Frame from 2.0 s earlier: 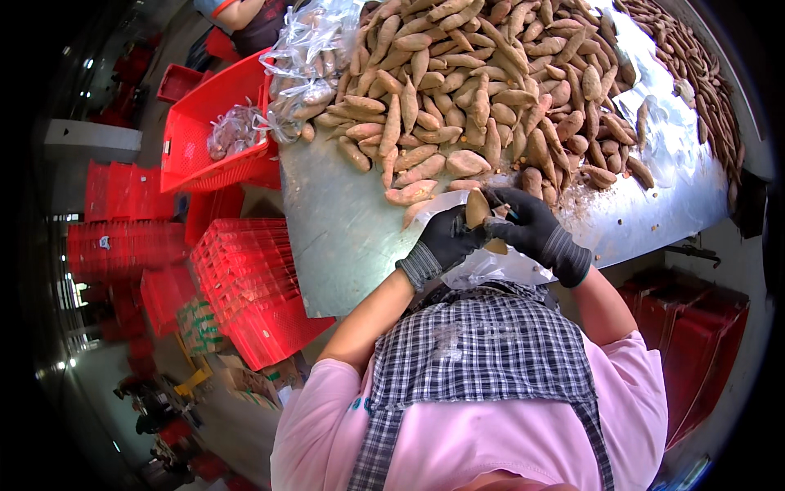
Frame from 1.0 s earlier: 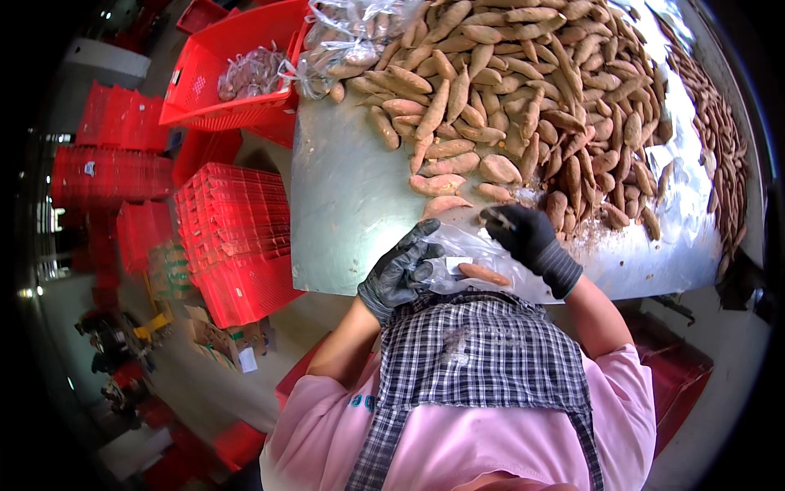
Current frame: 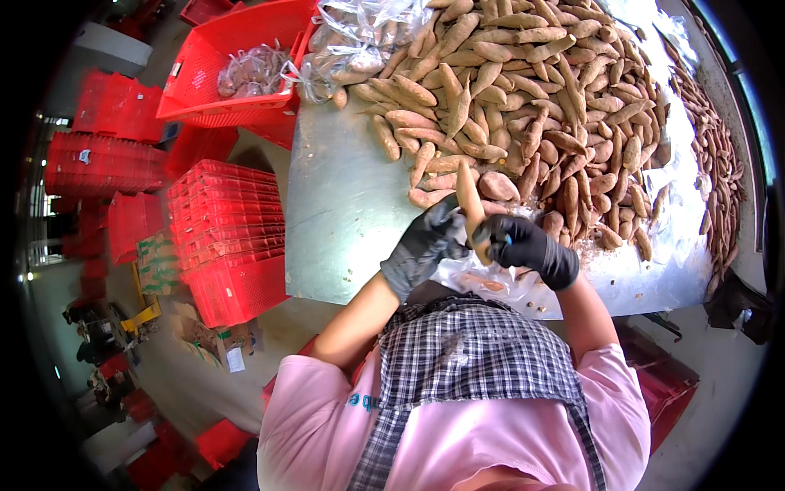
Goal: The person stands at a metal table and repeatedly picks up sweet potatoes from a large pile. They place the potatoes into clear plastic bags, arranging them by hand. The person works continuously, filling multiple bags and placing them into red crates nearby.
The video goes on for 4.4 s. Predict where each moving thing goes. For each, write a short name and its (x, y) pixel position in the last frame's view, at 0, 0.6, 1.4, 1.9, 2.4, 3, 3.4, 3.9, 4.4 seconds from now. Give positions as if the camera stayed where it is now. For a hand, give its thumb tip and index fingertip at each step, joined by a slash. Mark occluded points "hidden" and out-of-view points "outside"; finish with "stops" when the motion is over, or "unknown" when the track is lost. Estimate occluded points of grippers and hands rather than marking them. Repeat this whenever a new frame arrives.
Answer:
clear plastic bag: (488, 276) (488, 286) (472, 243) (470, 237) (488, 249) (467, 263) (461, 257) (472, 240) (470, 258)
small knife with blue handle: (505, 241) (485, 161) (459, 87) (529, 69) (528, 183) (494, 224) hidden hidden hidden
small tapered sweet potato: (487, 284) (477, 273) (461, 258) (465, 255) (478, 267) (470, 283) (456, 278) (455, 260) (462, 279)
slender orange sweet potato: (471, 209) (482, 282) (461, 252) (444, 228) (456, 234) hidden hidden hidden hidden
plump tan sweet potato: hidden hidden (461, 61) (479, 62) (518, 144) (460, 254) (456, 248) (458, 233) (467, 249)
left hand: (466, 218)/(473, 202) (459, 275)/(471, 226) (427, 235)/(443, 209) (416, 208)/(430, 180) (446, 217)/(453, 186) (423, 242)/(434, 206) (421, 246)/(438, 219) (418, 222)/(438, 199) (413, 254)/(430, 222)
right hand: (489, 255)/(479, 241) (510, 304)/(510, 293) (460, 97)/(457, 87) (509, 79)/(504, 84) (550, 133)/(518, 117) (483, 232)/(476, 212) (470, 151)/(465, 147) (420, 139)/(410, 121) (424, 160)/(414, 131)

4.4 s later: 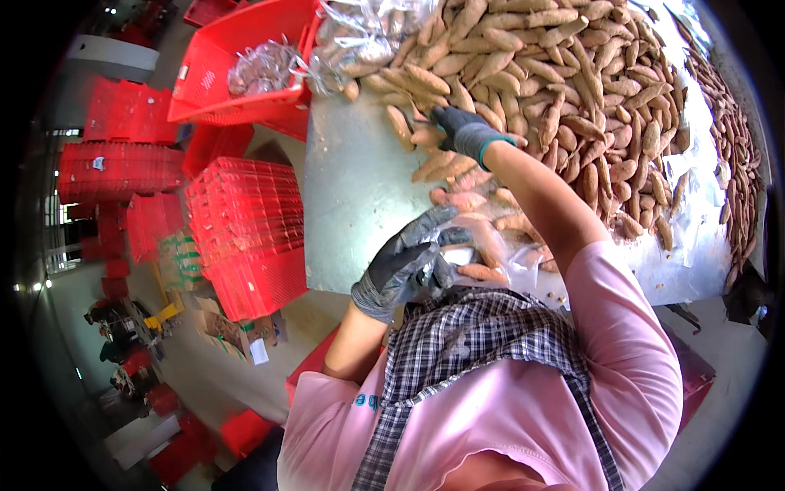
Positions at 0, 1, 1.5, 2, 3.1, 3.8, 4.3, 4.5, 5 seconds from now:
clear plastic bag: (491, 252) (503, 266) (490, 252) (500, 267) (495, 269) (503, 262) (502, 259) (501, 263) (503, 279)
small knife with blue handle: hidden (439, 160) (491, 162) (537, 204) hidden hidden hidden (519, 171) (524, 214)
small tapered sweet potato: (482, 273) (497, 291) (494, 288) (496, 285) hidden hidden hidden hidden hidden
plump tan sweet potato: (487, 242) (501, 267) (484, 249) hidden hidden hidden hidden hidden hidden
long tan sweet potato: hidden (467, 136) (468, 158) (511, 209) (494, 271) hidden hidden hidden hidden
long sweet potato with dark spots: hidden hidden hidden (463, 176) (463, 176) (463, 176) (464, 177) (494, 182) (507, 221)
left hand: (432, 248)/(450, 214) (449, 269)/(468, 242) (441, 232)/(443, 200) (497, 222)/(494, 194) (429, 299)/(453, 259) (426, 270)/(444, 240) (422, 264)/(439, 235) (431, 243)/(447, 226) (498, 239)/(511, 220)
right hand: (443, 148)/(432, 118) (469, 164)/(449, 151) (470, 184)/(469, 156) (517, 214)/(514, 211) (556, 261)/(548, 250) (501, 175)/(500, 168) (487, 189)/(484, 171) (519, 191)/(517, 200) (531, 246)/(522, 246)

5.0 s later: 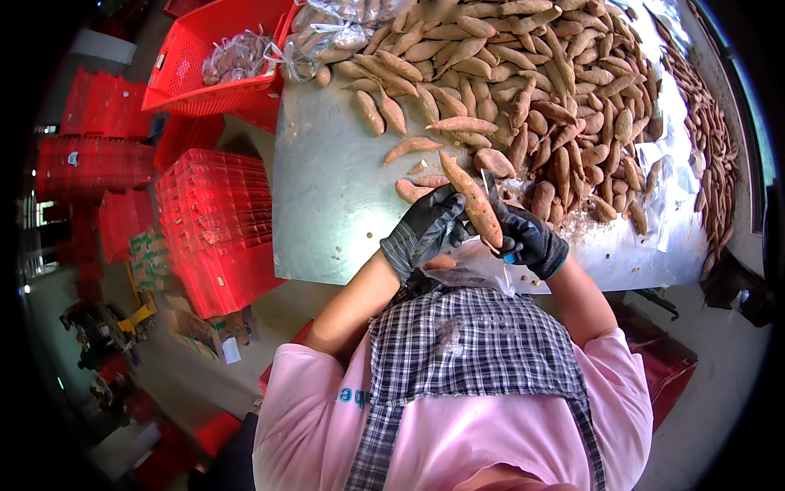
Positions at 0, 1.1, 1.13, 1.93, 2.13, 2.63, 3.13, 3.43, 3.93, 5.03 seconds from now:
clear plastic bag: (472, 264) hidden hidden (473, 227) (503, 207) (464, 246) (436, 254) (436, 254) (437, 243) (470, 234)
small knife with blue handle: (489, 193) (366, 339) (366, 331) (571, 155) (565, 179) (543, 248) (494, 340) (472, 372) hidden (505, 170)
long sweet potato with dark spots: (471, 199) (358, 434) (360, 439) hidden hidden hidden hidden hidden hidden hidden
long pinkish sweet potato: (462, 125) (462, 125) (462, 125) (462, 125) (462, 125) (462, 125) (462, 125) (462, 125) (462, 125) (483, 156)
left hand: (464, 220)/(477, 201) (456, 233)/(460, 225) (457, 232)/(460, 224) (488, 170)/(479, 138) (482, 110)/(466, 72) (432, 296)/(398, 289) (445, 377)/(423, 366) (427, 371)/(396, 358) (409, 275)/(380, 263) (434, 205)/(443, 189)
right hand: (497, 224)/(489, 226) (372, 350)/(348, 345) (374, 339)/(350, 334) (556, 186)/(542, 176) (581, 212)/(568, 198) (528, 273)/(508, 259) (450, 399)/(439, 394) (474, 381)/(462, 372) (483, 255)/(494, 215) (488, 186)/(485, 190)

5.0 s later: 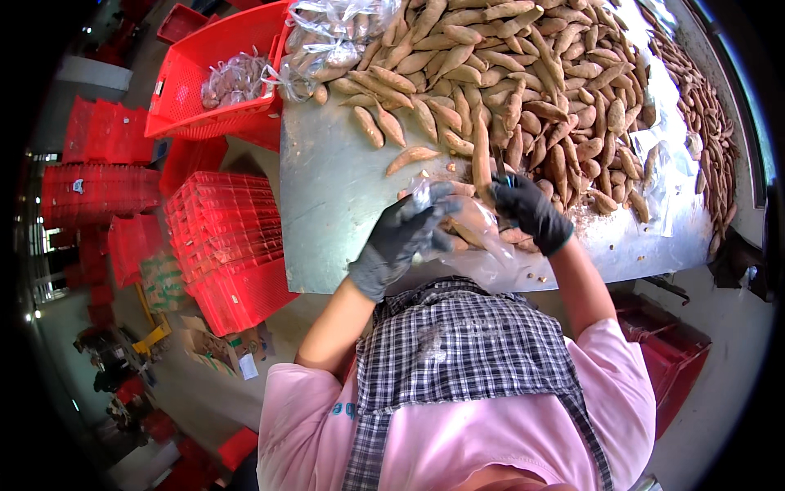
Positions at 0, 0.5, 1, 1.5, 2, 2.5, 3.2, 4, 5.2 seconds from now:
clear plastic bag: (472, 236) (465, 237) (484, 242) (484, 245) (462, 240) (460, 249) (452, 237) (436, 239) (464, 248)
small knife with blue handle: (503, 172) (520, 196) hidden hidden hidden (522, 261) (445, 147) hidden hidden
long pinkish sweet potato: (481, 160) (483, 209) (474, 189) (469, 195) (463, 219) (457, 241) hidden hidden hidden
curved orange sweet potato: (412, 158) (412, 158) (412, 158) (412, 158) (412, 158) (412, 158) (412, 158) (470, 203) (448, 190)
left hand: (437, 211)/(444, 195) (495, 223)/(481, 212) (453, 188)/(464, 182) (484, 205)/(479, 184) (440, 260)/(444, 221) (414, 256)/(417, 224) (415, 265)/(435, 244) (481, 199)/(474, 197) (465, 190)/(469, 182)
right hand: (487, 189)/(486, 192) (528, 206)/(519, 186) (522, 204)/(516, 179) (516, 208)/(505, 187) (487, 262)/(478, 227) (536, 265)/(532, 255) (451, 155)/(443, 144) (512, 193)/(497, 173) (503, 198)/(494, 185)

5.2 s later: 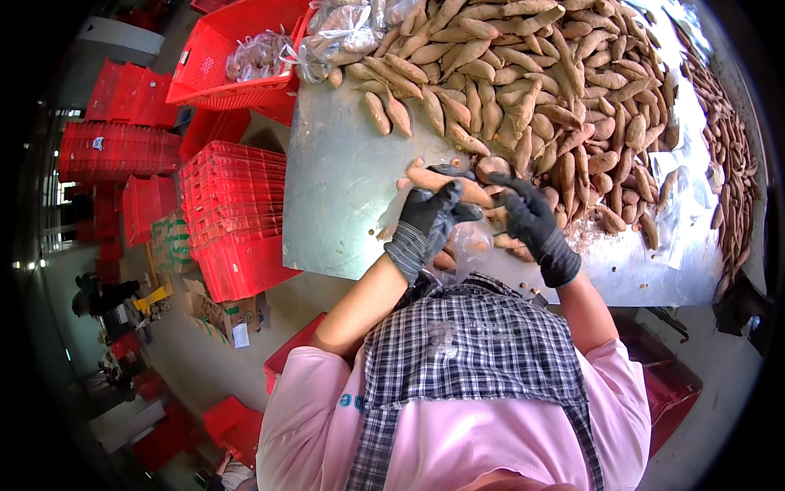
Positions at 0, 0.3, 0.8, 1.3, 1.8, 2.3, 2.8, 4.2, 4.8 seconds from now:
clear plastic bag: (451, 245) (456, 249) (434, 254) (432, 251) (427, 250) (360, 3) outside hidden hidden
small knife with blue handle: hidden hidden (497, 250) (524, 251) (551, 252) (578, 253) (565, 232) (681, 228) hidden
curved orange sweet potato: (449, 185) (490, 224) (451, 248) hidden hidden hidden hidden hidden hidden
clear plastic bag with white label: hidden hidden hidden hidden hidden hidden hidden (648, 241) (658, 201)
left hand: (459, 186)/(465, 178) (405, 229)/(413, 211) (370, 259)/(389, 238) (469, 296)/(482, 257) (427, 211)/(444, 194) outside (480, 93)/(484, 65) (641, 222)/(641, 218) (626, 187)/(626, 192)
right hand: (500, 200)/(494, 186) (521, 228)/(512, 202) (495, 293)/(498, 273) (481, 286)/(470, 268) (526, 227)/(523, 215) (554, 251)/(550, 244) (550, 246)/(545, 229) (677, 222)/(665, 234) (655, 222)/(661, 210)

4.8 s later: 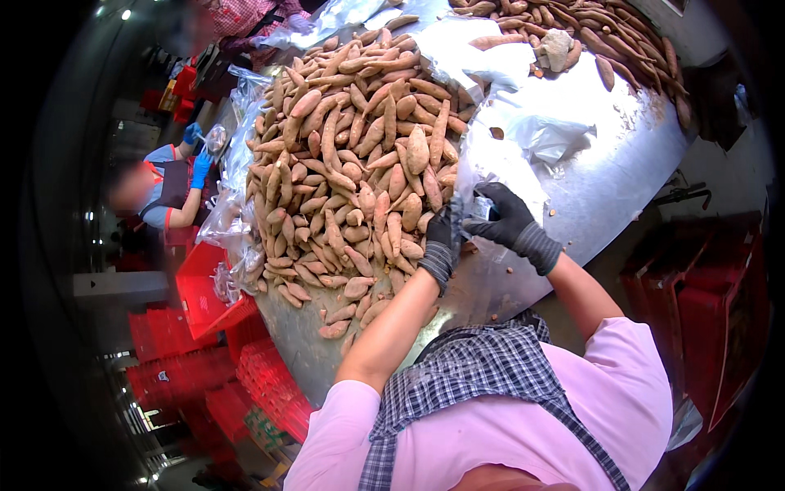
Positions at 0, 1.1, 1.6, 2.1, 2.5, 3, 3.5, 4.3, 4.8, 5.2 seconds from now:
small knife with blue handle: hidden (519, 182) (529, 182) (511, 116) (501, 129) (435, 244) (430, 279) (424, 316) hidden hidden
clear plastic bag with white label: (485, 178) (496, 169) (497, 166) (465, 195) (387, 237) (384, 285) (358, 321) (380, 327) (343, 298) (328, 334)
left hand: (450, 201)/(463, 198) (481, 201)/(486, 194) (460, 196)/(466, 195) (431, 210)/(436, 208) (348, 252)/(362, 242) (336, 286)/(326, 275) (324, 342)/(319, 341) (367, 337)/(369, 325) (327, 303)/(328, 292) (305, 328)/(298, 315)
right hand: (474, 215)/(479, 192) (488, 207)/(499, 202) (497, 201)/(503, 202) (507, 134)/(500, 126) (491, 151)/(480, 140) (416, 277)/(427, 274) (402, 296)/(410, 295) (433, 320)/(421, 310) (422, 293)/(407, 282) (414, 311)/(405, 297)

